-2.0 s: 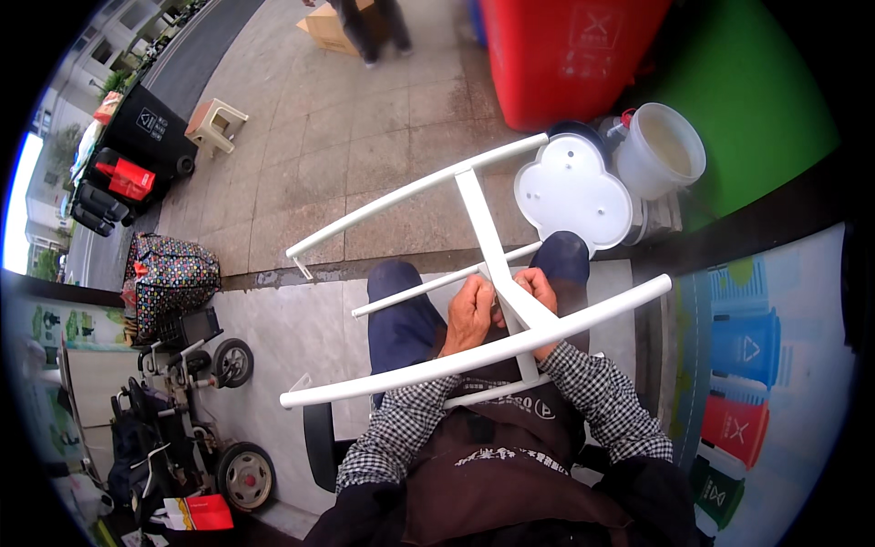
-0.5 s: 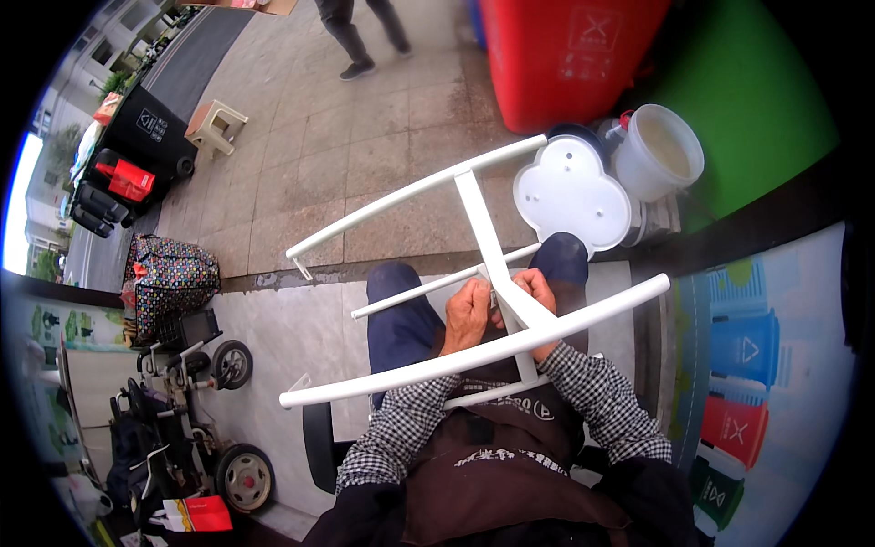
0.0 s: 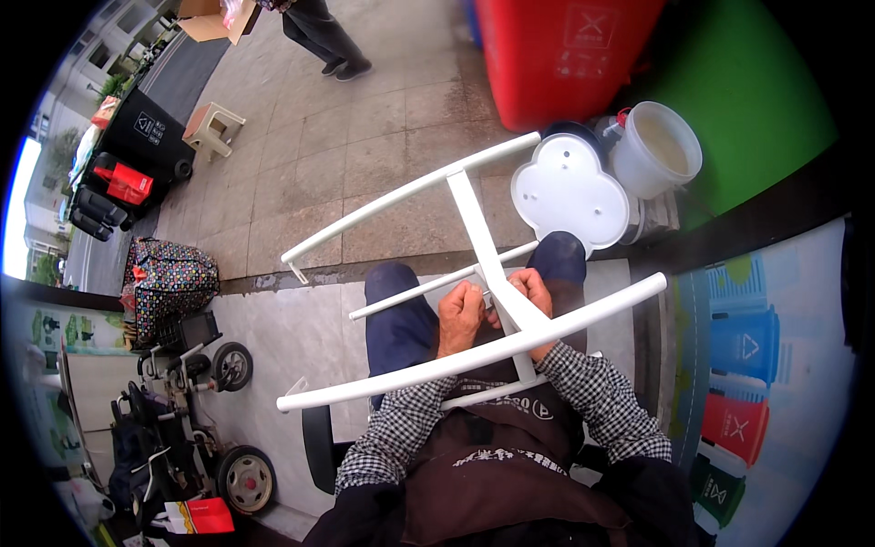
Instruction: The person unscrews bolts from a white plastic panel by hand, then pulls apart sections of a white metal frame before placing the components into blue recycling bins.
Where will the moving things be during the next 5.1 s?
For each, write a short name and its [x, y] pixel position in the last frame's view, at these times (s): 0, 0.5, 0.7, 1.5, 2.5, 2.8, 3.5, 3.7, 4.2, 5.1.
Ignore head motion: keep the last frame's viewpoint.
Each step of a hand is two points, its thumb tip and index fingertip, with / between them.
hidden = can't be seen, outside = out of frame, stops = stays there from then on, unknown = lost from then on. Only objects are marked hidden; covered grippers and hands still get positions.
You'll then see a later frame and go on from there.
white metal H-shaped frame half: [495, 278] [496, 278] [497, 279] [495, 293] [519, 263] [515, 261] [499, 273] [499, 274] [495, 270] [494, 286]
white metal H-shaped frame half: [509, 295] [510, 297] [511, 298] [505, 317] [533, 273] [530, 271] [514, 286] [514, 288] [510, 288] [503, 300]
small metal hex key: [485, 295] [448, 268] [456, 270] [473, 294] hidden hidden hidden hidden hidden hidden
left hand: [475, 285]/[477, 307] [443, 279]/[452, 296] [451, 280]/[460, 289] [469, 303]/[473, 299] [501, 300]/[499, 304] [502, 305]/[500, 303] [493, 308]/[492, 313] [494, 307]/[490, 315] [494, 314]/[488, 313] [478, 311]/[471, 319]
right hand: [512, 280]/[507, 285] [515, 278]/[509, 283] [516, 278]/[507, 284] [521, 281]/[509, 287] [529, 307]/[529, 280] [527, 306]/[525, 283] [511, 318]/[510, 288] [513, 314]/[507, 289] [506, 313]/[504, 291] [493, 310]/[489, 301]

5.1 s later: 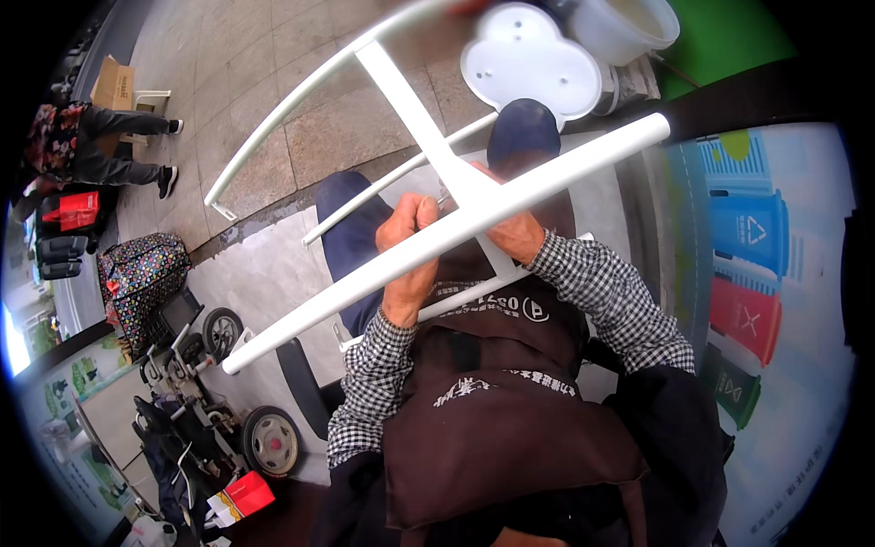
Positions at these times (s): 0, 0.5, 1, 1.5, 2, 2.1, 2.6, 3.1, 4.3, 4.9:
white metal H-shaped frame half: [466, 186] [466, 184] [465, 182] [466, 181] [466, 182] [466, 182] [467, 183] [466, 182] [448, 192] [460, 184]
left hand: [436, 205]/[430, 216] [434, 203]/[430, 211] [439, 206]/[430, 204] [437, 202]/[434, 191] [439, 201]/[433, 182] [442, 198]/[435, 178] [441, 200]/[434, 182] [440, 199]/[434, 182] [423, 201]/[423, 185] [406, 155]/[408, 144]
right hand: [456, 201]/[449, 191] [455, 197]/[450, 181] [457, 197]/[456, 199] [460, 200]/[458, 198] [455, 206]/[449, 185] [455, 206]/[449, 184] [453, 206]/[448, 185] [452, 207]/[448, 184] [438, 205]/[437, 188] [453, 212]/[445, 192]

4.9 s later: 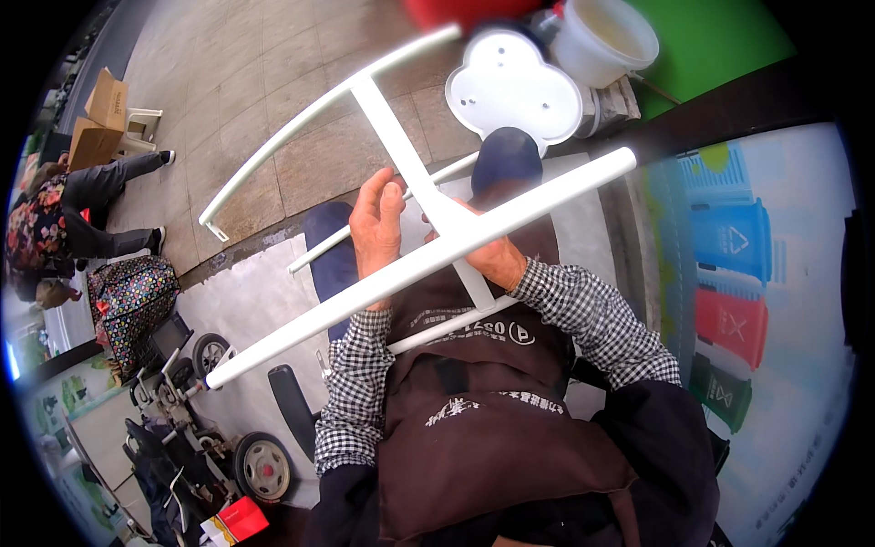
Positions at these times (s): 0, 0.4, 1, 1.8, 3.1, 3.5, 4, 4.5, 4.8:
white metal H-shaped frame half: [429, 200] [429, 198] [429, 196] [423, 199] [407, 200] [324, 199] [280, 190] [177, 157] [185, 143]
white metal H-shaped frame half: [444, 215] [446, 216] [445, 215] [413, 193] [408, 188] [411, 180] [443, 133] [419, 124] [416, 146]
left hand: [392, 187]/[393, 176] [408, 168]/[426, 176] [408, 184]/[419, 187] [449, 218]/[452, 231] [431, 220]/[437, 232] [349, 213]/[358, 227] [320, 210]/[320, 216] [221, 172]/[226, 181] [225, 165]/[230, 176]
right hand: [438, 242]/[430, 222] [441, 233]/[439, 215] [447, 234]/[441, 201] [405, 180]/[412, 172] [395, 174]/[386, 160] [418, 121]/[428, 127] [529, 38]/[525, 64] [535, 28]/[521, 61] [516, 54]/[508, 85]

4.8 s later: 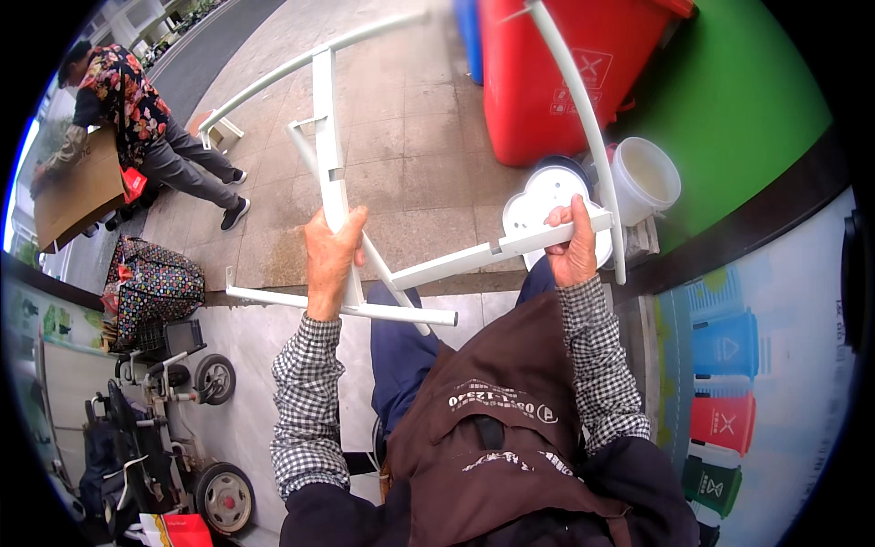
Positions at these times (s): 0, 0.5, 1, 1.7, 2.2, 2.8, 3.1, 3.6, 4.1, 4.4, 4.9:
white metal H-shaped frame half: [332, 175] [325, 145] [452, 222] [481, 258] [411, 224] [395, 271] [399, 273] [400, 272] stops
white metal H-shaped frame half: [498, 249] [483, 274] [471, 268] [488, 271] [420, 230] [400, 276] [403, 278] [405, 277] [406, 275] [410, 273] [413, 272]
left hand: [361, 209]/[357, 220] [361, 186]/[356, 196] [434, 270]/[428, 250] [467, 307]/[467, 279] [419, 258]/[414, 262] [400, 295]/[397, 301] [403, 295]/[399, 303] [405, 294]/[401, 301] [407, 294]/[403, 300] stops
right hand: [580, 196]/[570, 218] [558, 216]/[549, 238] [544, 189]/[532, 214] [558, 196]/[520, 208] [542, 239]/[535, 250] [573, 253]/[561, 258] [576, 250]/[559, 254] [568, 249]/[557, 249] [560, 256]/[552, 252] [549, 265]/[542, 259] [557, 267]/[550, 258]

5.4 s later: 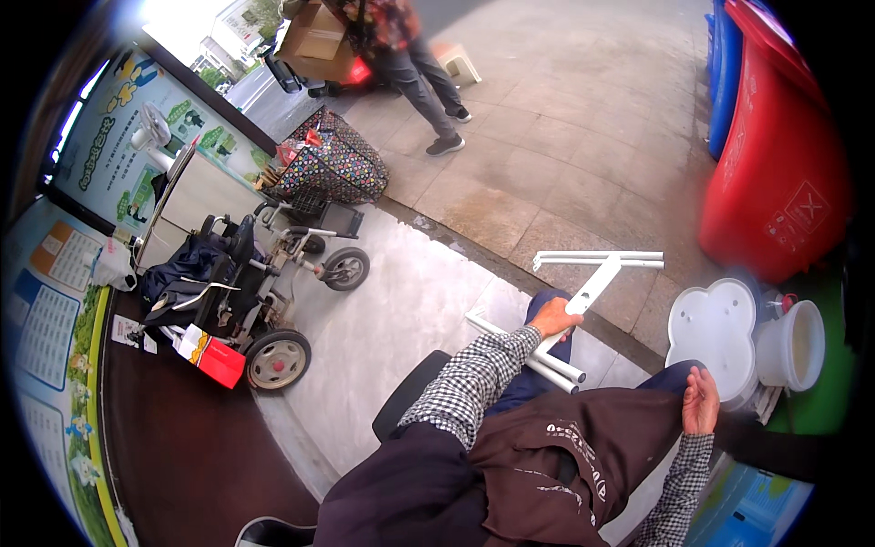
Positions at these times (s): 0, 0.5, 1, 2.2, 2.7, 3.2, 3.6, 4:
right hand: [703, 378]/[702, 367] [699, 383]/[701, 369] [692, 378]/[692, 368] [694, 372]/[686, 366] [687, 373]/[685, 367] [710, 371]/[705, 366] [704, 404]/[698, 404] [649, 416]/[639, 414]

